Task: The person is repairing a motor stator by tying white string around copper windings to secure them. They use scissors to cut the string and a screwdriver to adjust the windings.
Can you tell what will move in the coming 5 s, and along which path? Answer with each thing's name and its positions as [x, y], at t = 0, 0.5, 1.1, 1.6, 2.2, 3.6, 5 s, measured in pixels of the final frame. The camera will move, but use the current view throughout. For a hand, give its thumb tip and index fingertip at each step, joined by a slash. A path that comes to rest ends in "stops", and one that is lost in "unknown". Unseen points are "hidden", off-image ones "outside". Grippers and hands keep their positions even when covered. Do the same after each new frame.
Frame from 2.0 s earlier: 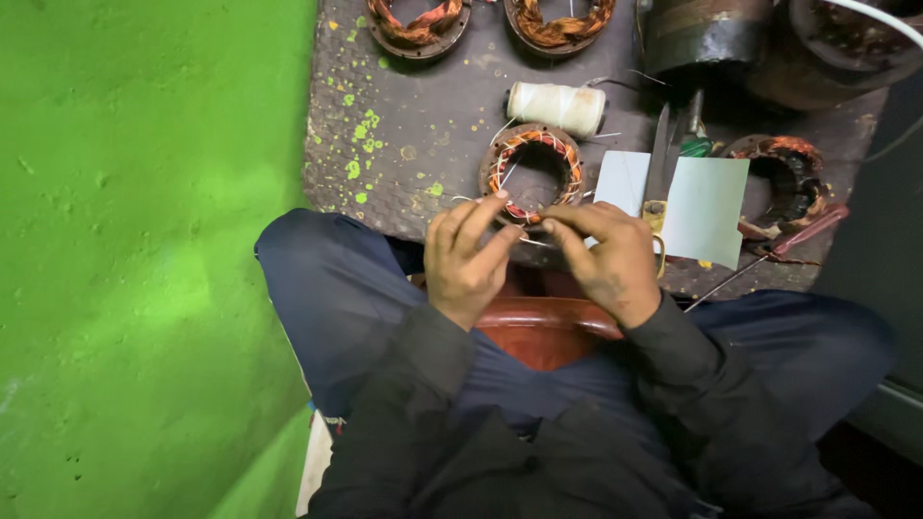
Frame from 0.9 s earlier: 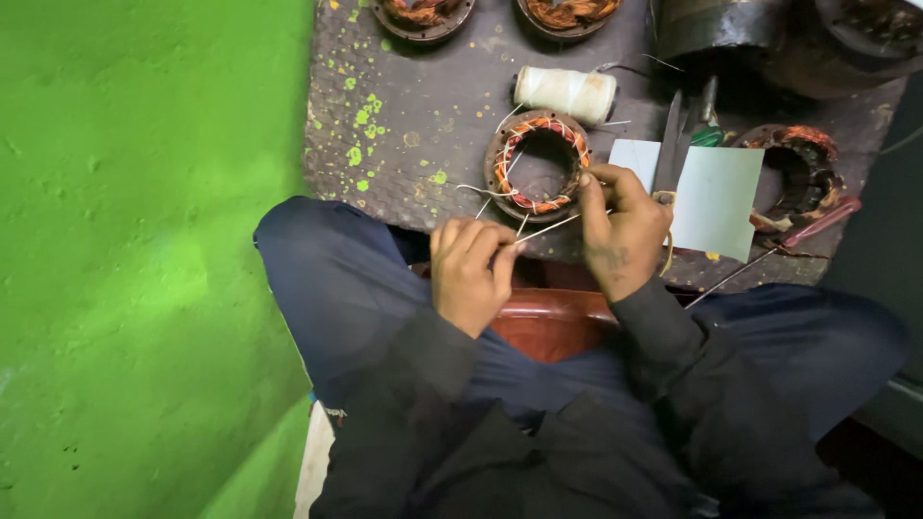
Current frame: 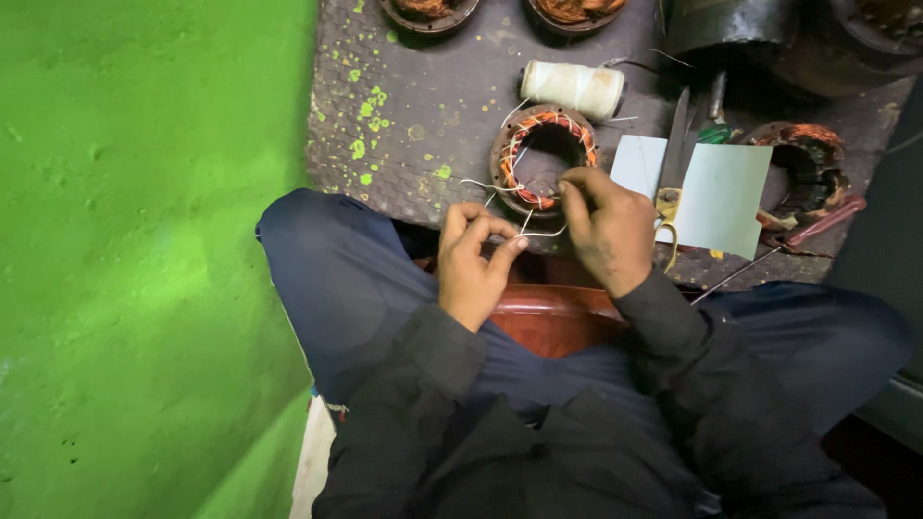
length of white string: [539, 234] [540, 235] [534, 243] [538, 237] [533, 239] [537, 250] [539, 254]
left hand: [522, 242]/[510, 235] [522, 241]/[511, 235] [516, 243]/[510, 248] [517, 237]/[517, 229] [519, 235]/[516, 237] [528, 263]/[522, 256] [532, 267]/[523, 259]
right hand: [565, 182]/[566, 179] [571, 195]/[565, 186] [558, 217]/[551, 206] [569, 204]/[567, 195] [566, 218]/[563, 207] [564, 181]/[565, 173] [553, 186]/[556, 184]

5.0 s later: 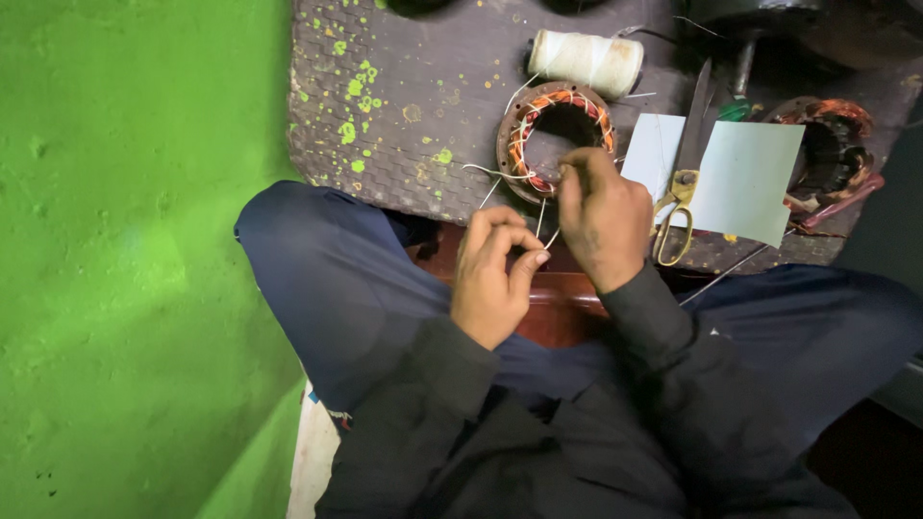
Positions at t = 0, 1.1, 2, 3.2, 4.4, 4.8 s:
length of white string: [549, 239] [528, 202] [511, 199] [521, 186] [517, 187] [538, 185]
left hand: [542, 254]/[532, 246] [517, 232]/[512, 227] [476, 182]/[491, 189] [490, 189]/[506, 203] [521, 202]/[532, 208] [527, 193]/[542, 154]
right hand: [566, 164]/[569, 161] [548, 223]/[533, 194] [537, 188]/[557, 183] [537, 169]/[557, 173] [531, 181]/[553, 186] [542, 197]/[551, 174]

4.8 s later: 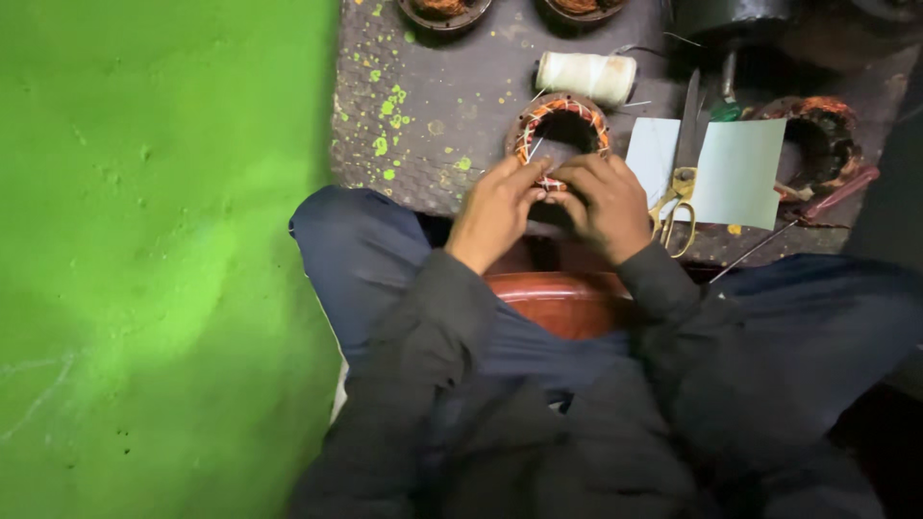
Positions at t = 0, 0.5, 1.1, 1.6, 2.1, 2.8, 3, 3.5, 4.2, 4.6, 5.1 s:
copper-wound stator laced with white string: [558, 147] [563, 150] [565, 152] [567, 152] [561, 143] [562, 139] [561, 137] [565, 144] [589, 150] [600, 157] [555, 147]
length of white string: [547, 183] [541, 186] [539, 185] [510, 179] [524, 186] [558, 130] [573, 137] [513, 191] hidden hidden [562, 191]
left hand: [537, 190]/[548, 155] [533, 184]/[538, 169] [534, 182]/[537, 170] [521, 187]/[508, 161] [523, 198]/[519, 198] [537, 185]/[515, 136] [532, 181]/[518, 137] [492, 186]/[500, 166] [618, 159]/[677, 142] [657, 80]/[691, 57] [552, 211]/[545, 190]
right hand: [550, 195]/[557, 174] [546, 211]/[558, 182] [557, 196]/[563, 185] [554, 197]/[562, 183] [544, 200]/[530, 178] [551, 152]/[556, 156] [557, 155]/[556, 160] [560, 227]/[549, 218] [553, 249]/[544, 231] [576, 223]/[565, 196] [594, 185]/[589, 175]

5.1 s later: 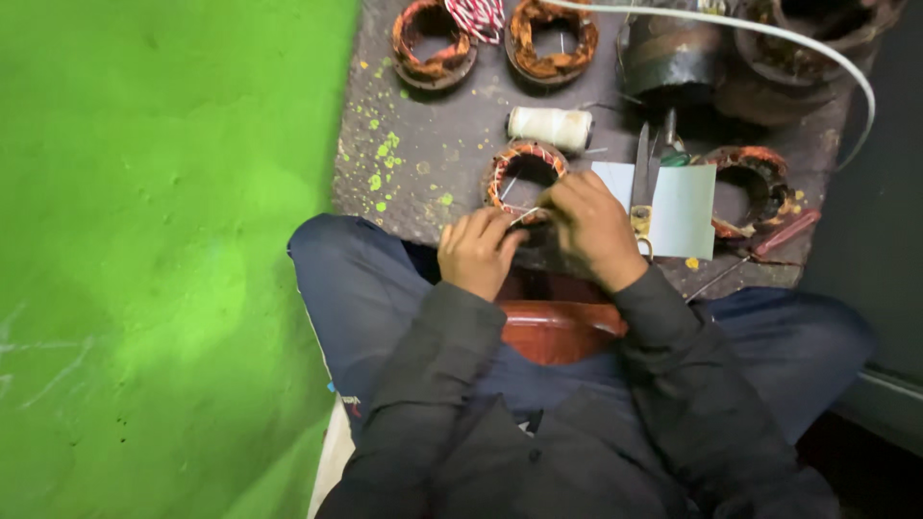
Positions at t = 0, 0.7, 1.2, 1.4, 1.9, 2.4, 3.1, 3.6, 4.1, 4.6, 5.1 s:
length of white string: [525, 216] [502, 224] [500, 227] [518, 207] [498, 203] [504, 213] [520, 219] [517, 210] [497, 205] [499, 201] [485, 173]
left hand: [518, 235]/[511, 216] [501, 212]/[493, 214] [502, 233]/[501, 231] [476, 235]/[470, 240] [459, 209]/[472, 219] [468, 210]/[473, 222] [518, 220]/[514, 213] [507, 210]/[496, 211] [506, 221]/[511, 219] [478, 190]/[473, 190] [476, 180]/[478, 180]
right hand: [552, 211]/[546, 202] [521, 217]/[527, 210] [514, 209]/[511, 180] [569, 163]/[571, 138] [536, 150]/[524, 118] [532, 156]/[516, 143] [520, 241]/[513, 226] [537, 188]/[535, 192] [502, 193]/[501, 196] [522, 213]/[518, 189] [520, 229]/[514, 211]

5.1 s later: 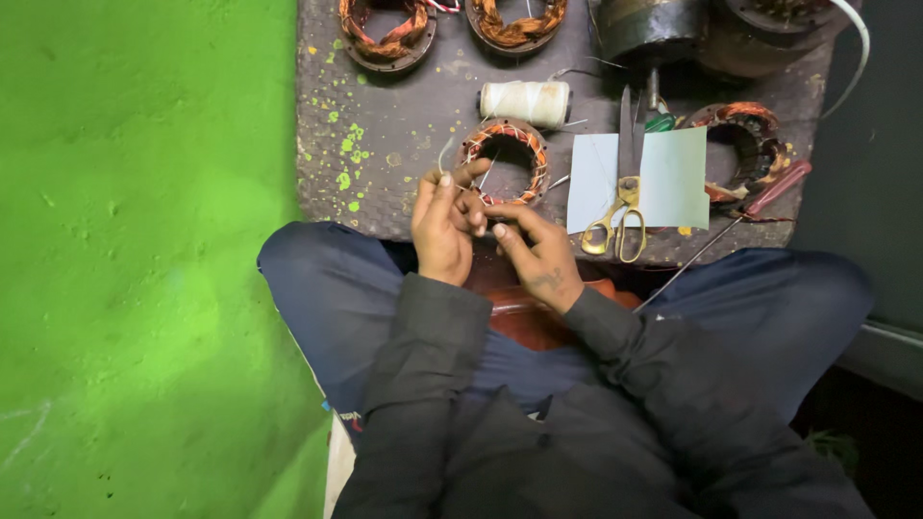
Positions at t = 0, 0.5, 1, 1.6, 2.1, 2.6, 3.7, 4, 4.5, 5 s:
length of white string: [453, 173] [448, 198] [459, 238] [460, 246] [435, 236] [424, 230] [438, 219] [436, 219] [443, 226] [444, 224]
brass-handled scissors: [627, 179] [627, 179] [627, 179] [627, 181] [649, 242] [503, 273] [476, 220] [478, 222] [481, 222] [484, 233]
left hand: [444, 181]/[446, 181] [451, 171]/[453, 170] [467, 193]/[454, 190] [476, 213]/[466, 211] [454, 196]/[445, 201] [455, 200]/[445, 201] [446, 198]/[449, 204] [444, 200]/[444, 204] stops
right hand: [497, 229]/[488, 210] [510, 246]/[500, 224] [593, 269]/[591, 245] [612, 222]/[637, 185] [635, 280]/[617, 259] [545, 315]/[488, 298] [487, 261]/[464, 251] [489, 261]/[468, 256] [487, 260]/[465, 250] [480, 283]/[475, 268]

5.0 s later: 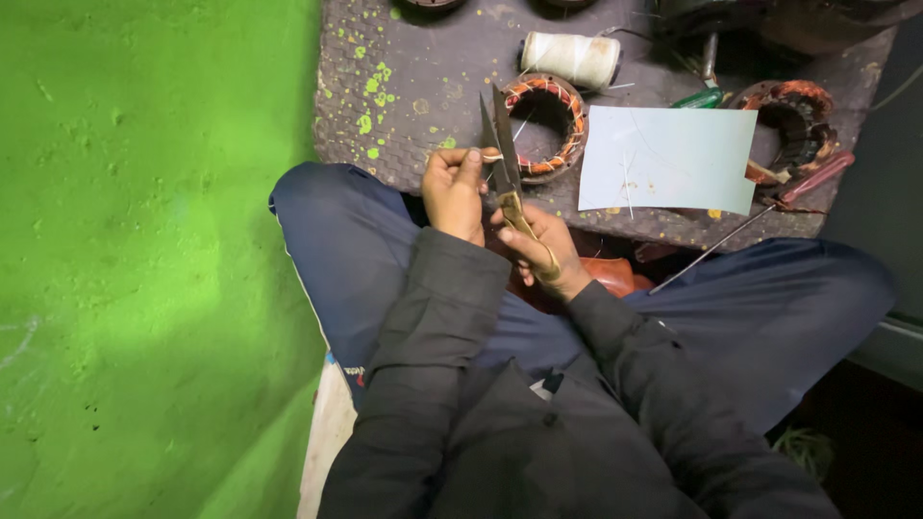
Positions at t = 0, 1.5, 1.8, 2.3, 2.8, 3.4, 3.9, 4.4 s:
copper-wound stator laced with white string: [539, 128] [539, 128] [539, 133] [543, 134] [568, 114] [550, 162] [520, 157] [517, 148]
length of white string: [492, 157] [493, 78] [449, 92] stops
brass-handled scissors: [509, 190] [692, 158] [671, 156] [668, 132] [644, 83] stops
left hand: [476, 152]/[470, 155] [477, 73]/[475, 61] [519, 93]/[504, 63] [524, 109]/[509, 87] [533, 140]/[523, 132] [525, 126]/[494, 77] [512, 67]/[509, 67] [481, 98]/[460, 94]
right hand: [505, 235]/[498, 222] [660, 210]/[713, 159] [649, 205]/[678, 159] [651, 193]/[669, 142] [590, 113]/[618, 57] [591, 120]/[571, 107] [518, 98]/[501, 81] [663, 91]/[634, 94]

